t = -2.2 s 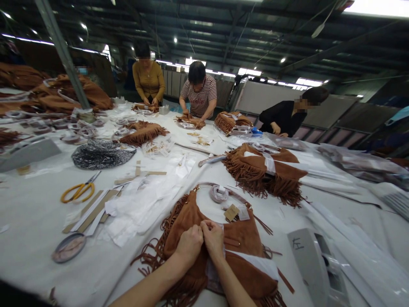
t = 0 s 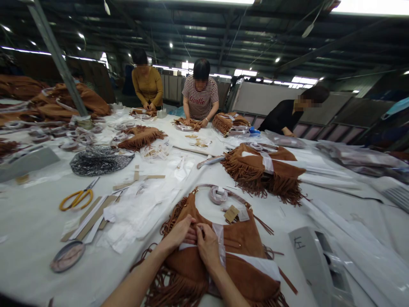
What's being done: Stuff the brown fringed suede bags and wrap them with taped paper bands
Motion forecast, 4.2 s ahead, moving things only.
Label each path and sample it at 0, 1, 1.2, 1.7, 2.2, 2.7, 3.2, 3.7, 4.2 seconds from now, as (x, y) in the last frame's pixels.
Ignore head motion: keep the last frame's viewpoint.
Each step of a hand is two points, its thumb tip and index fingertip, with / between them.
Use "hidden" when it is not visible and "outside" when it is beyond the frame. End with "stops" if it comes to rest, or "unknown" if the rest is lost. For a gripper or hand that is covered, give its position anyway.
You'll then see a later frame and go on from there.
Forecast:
brown fringed suede bag with paper band: (216, 253) (214, 235) (212, 234) (216, 253) (216, 255) (219, 266) (217, 258) stops
left hand: (190, 214)/(197, 223) (192, 241)/(195, 241) (193, 215)/(197, 230) (198, 235)/(198, 236) (200, 229)/(199, 234) (179, 245)/(180, 235) (181, 246)/(182, 245) (179, 249)/(179, 247) (177, 248)/(175, 247)
right hand: (198, 228)/(194, 226) (199, 227)/(199, 227) (198, 229)/(197, 230) (212, 222)/(204, 219) (208, 220)/(202, 216) (282, 263)/(267, 251) (272, 265)/(268, 260) (266, 264)/(263, 265) (255, 265)/(258, 248)

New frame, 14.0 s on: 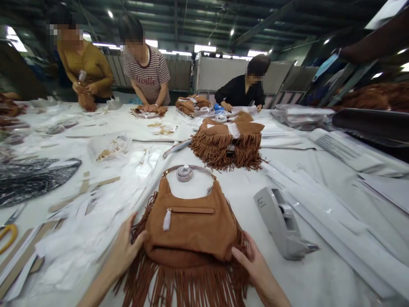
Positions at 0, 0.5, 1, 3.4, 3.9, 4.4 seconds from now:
brown fringed suede bag: (190, 229) (190, 228) (191, 230) (191, 223) (192, 221) (182, 216)
left hand: (145, 228)/(139, 210) (138, 276)/(143, 254) (182, 293)/(171, 264) (140, 297)/(149, 289) (98, 247)/(102, 255) (93, 254)/(99, 252)
right hand: (237, 244)/(243, 229) (231, 241)/(233, 224) (207, 283)/(222, 255) unknown

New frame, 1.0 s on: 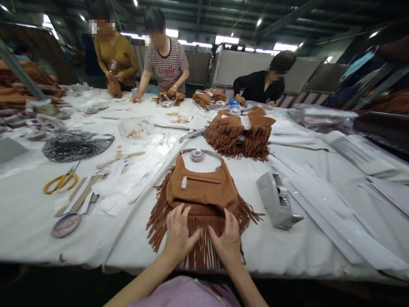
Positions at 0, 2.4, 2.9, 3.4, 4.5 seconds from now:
brown fringed suede bag: (201, 194) (203, 189) (203, 188) (195, 184) (196, 186)
left hand: (194, 227)/(188, 207) (165, 225)/(171, 222) (135, 194)/(137, 200) (132, 196)/(136, 197) (94, 220)/(94, 212)

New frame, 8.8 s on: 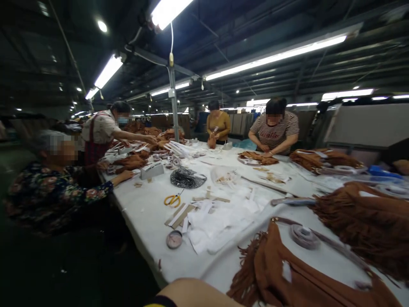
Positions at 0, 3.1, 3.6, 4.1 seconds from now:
brown fringed suede bag: (300, 280) (300, 280) (300, 280) outside

